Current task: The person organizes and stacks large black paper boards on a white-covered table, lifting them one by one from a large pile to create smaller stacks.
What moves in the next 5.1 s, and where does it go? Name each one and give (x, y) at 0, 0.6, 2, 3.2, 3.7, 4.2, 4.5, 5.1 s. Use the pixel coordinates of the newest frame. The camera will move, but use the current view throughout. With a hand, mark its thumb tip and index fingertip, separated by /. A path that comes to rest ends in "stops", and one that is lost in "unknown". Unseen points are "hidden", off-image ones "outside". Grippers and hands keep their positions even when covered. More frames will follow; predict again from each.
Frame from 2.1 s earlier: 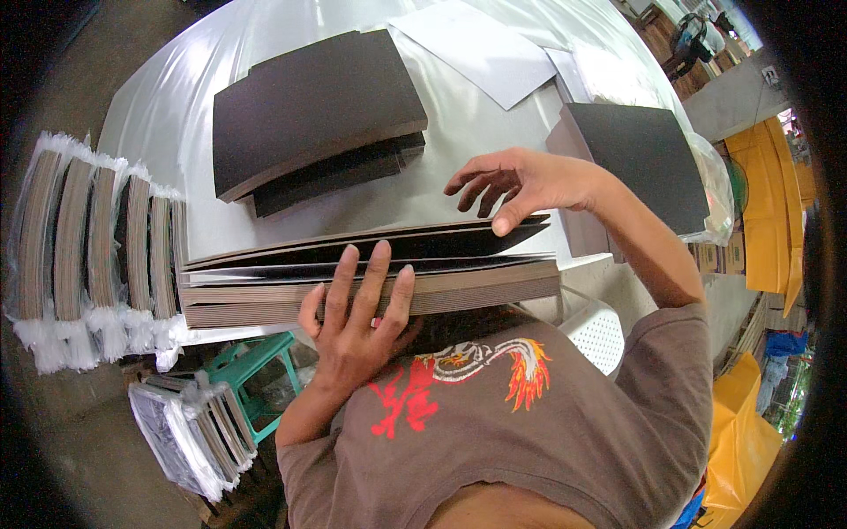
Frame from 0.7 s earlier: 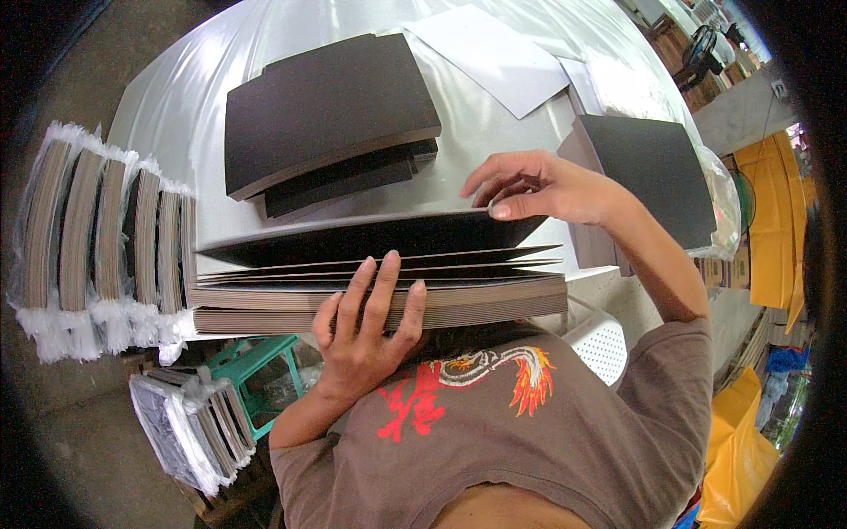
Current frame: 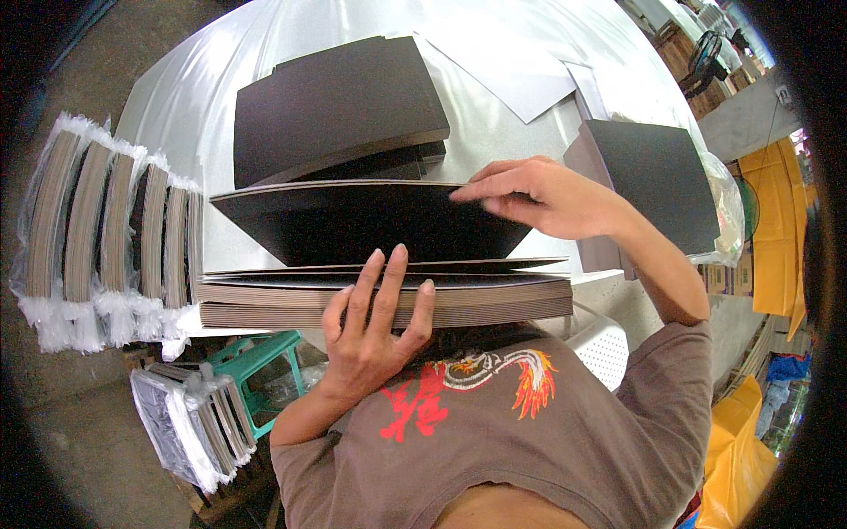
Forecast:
right hand: (490, 230)/(463, 198) (485, 260)/(454, 208) (502, 291)/(448, 199) (488, 296)/(446, 209) (490, 282)/(446, 198) (488, 236)/(449, 209) (484, 254)/(446, 208) (479, 243)/(445, 207)

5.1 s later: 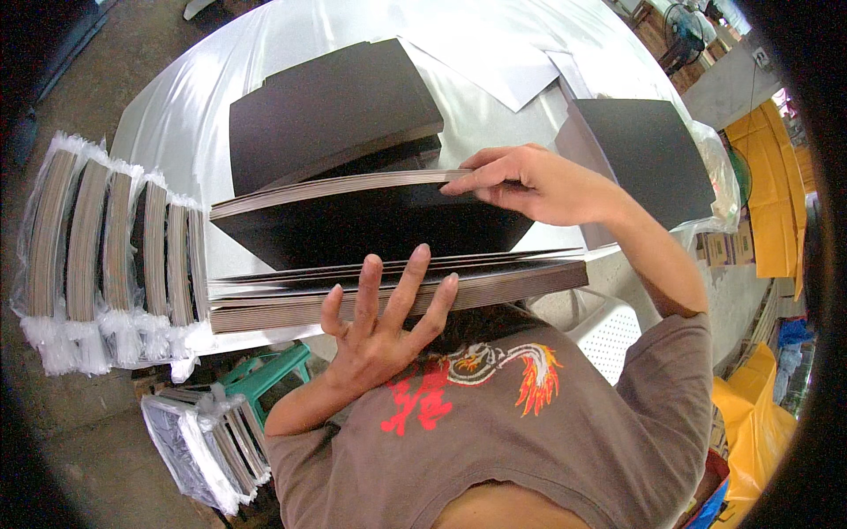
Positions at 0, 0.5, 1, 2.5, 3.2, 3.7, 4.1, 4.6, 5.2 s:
right hand: (488, 221)/(450, 189) (494, 249)/(450, 186) (479, 245)/(449, 188) (492, 269)/(459, 202) (488, 237)/(447, 214) (485, 231)/(448, 210) (506, 287)/(454, 205) (491, 239)/(453, 213) (489, 237)/(445, 215)

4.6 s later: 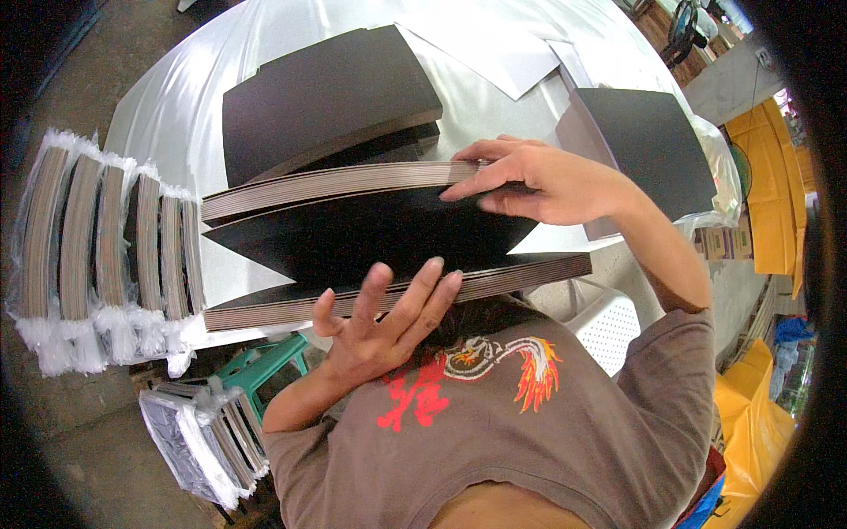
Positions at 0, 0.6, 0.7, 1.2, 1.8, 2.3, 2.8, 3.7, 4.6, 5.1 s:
right hand: (492, 227)/(453, 200) (491, 226)/(445, 203) (487, 225)/(449, 200) (485, 216)/(449, 205) (485, 217)/(449, 203) (484, 220)/(435, 204) (488, 257)/(443, 197) (488, 238)/(450, 206) (494, 241)/(451, 216) (494, 244)/(448, 230)

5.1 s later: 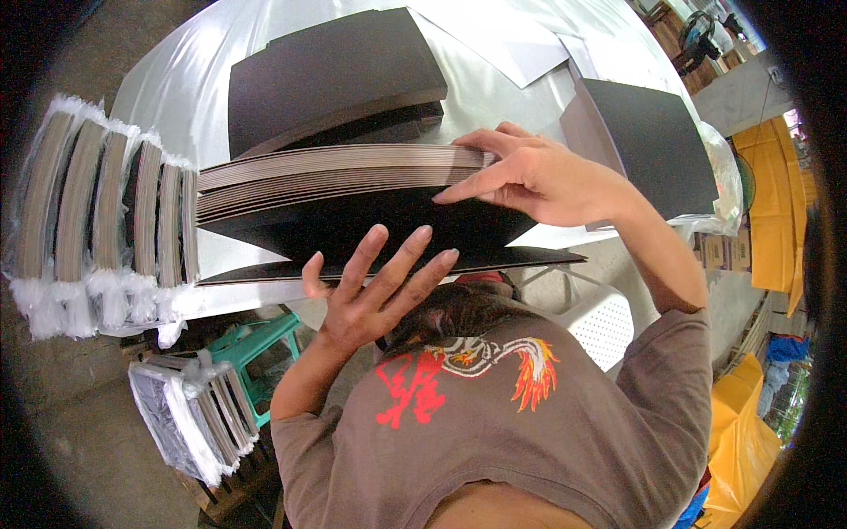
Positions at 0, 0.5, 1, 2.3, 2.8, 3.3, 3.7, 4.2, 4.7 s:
stack of black paper boards: (380, 206) (382, 217) (364, 225) (292, 61) (337, 92) (321, 74) stops
stack of black paper boards: (650, 143) (650, 143) (650, 143) (650, 143) (650, 143) (650, 143) (657, 155) (656, 153) (636, 159)
left hand: (421, 282)/(445, 254) (423, 284)/(445, 262) (286, 268)/(176, 262) outside (326, 24)/(318, 5) (529, 62)/(508, 46) (609, 140)/(594, 135) (606, 126)/(603, 136) (536, 117)/(528, 131)
right hand: (491, 217)/(445, 200) (490, 238)/(441, 205) (545, 268)/(502, 159) (331, 134)/(336, 145) (344, 146)/(345, 153) (592, 225)/(584, 216) (715, 160)/(715, 167) (694, 163)/(693, 175) (678, 160)/(663, 170)

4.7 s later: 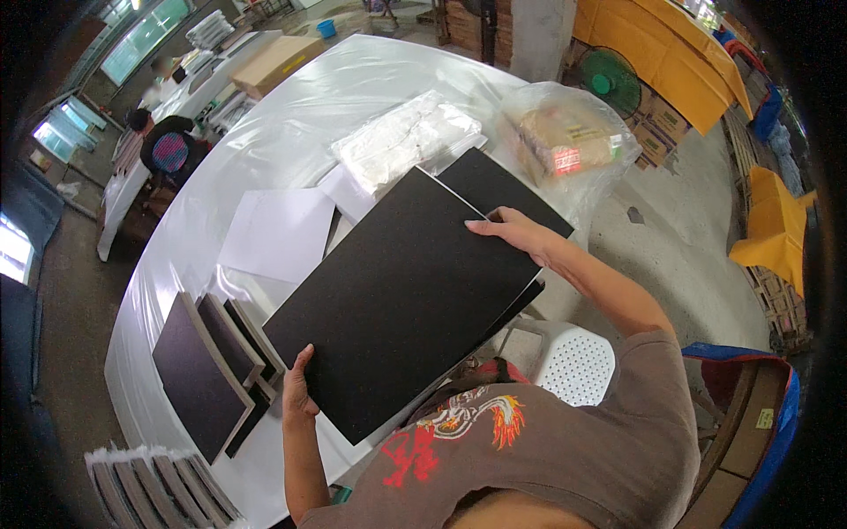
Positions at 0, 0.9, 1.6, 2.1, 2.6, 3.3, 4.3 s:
stack of black paper boards: (404, 304) (307, 451) (301, 471) (285, 464) (277, 472) (283, 482) (275, 474)
left hand: (310, 345)/(324, 345) (282, 499)/(261, 492) (249, 498)/(241, 484) (308, 476)/(259, 461) (312, 475)/(262, 460) (298, 487)/(273, 470) (288, 486)/(277, 472)
right hand: (466, 230)/(482, 228) (391, 430)/(380, 395) (373, 438)/(358, 386) (359, 457)/(334, 391) (304, 431)/(284, 401) (307, 439)/(287, 413) (312, 432)/(291, 428)

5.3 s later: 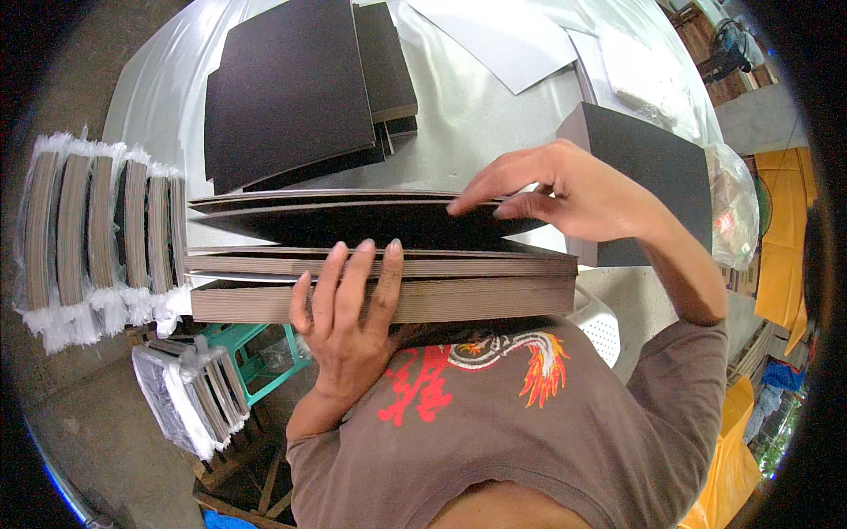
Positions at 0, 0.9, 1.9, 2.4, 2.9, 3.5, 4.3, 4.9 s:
stack of black paper boards: (384, 261) (381, 259) (370, 247) stops
left hand: (413, 303)/(388, 249) (412, 307)/(394, 248) (388, 299)/(401, 252) (396, 300)/(403, 258) (393, 302)/(403, 260) (393, 300)/(405, 256) (392, 301)/(404, 256) (391, 309)/(405, 265)
right hand: (505, 223)/(471, 203) (495, 225)/(462, 202) (502, 251)/(455, 176) (508, 247)/(457, 171) (505, 226)/(452, 182) (500, 263)/(461, 195) (486, 247)/(451, 202) (500, 255)/(448, 188)

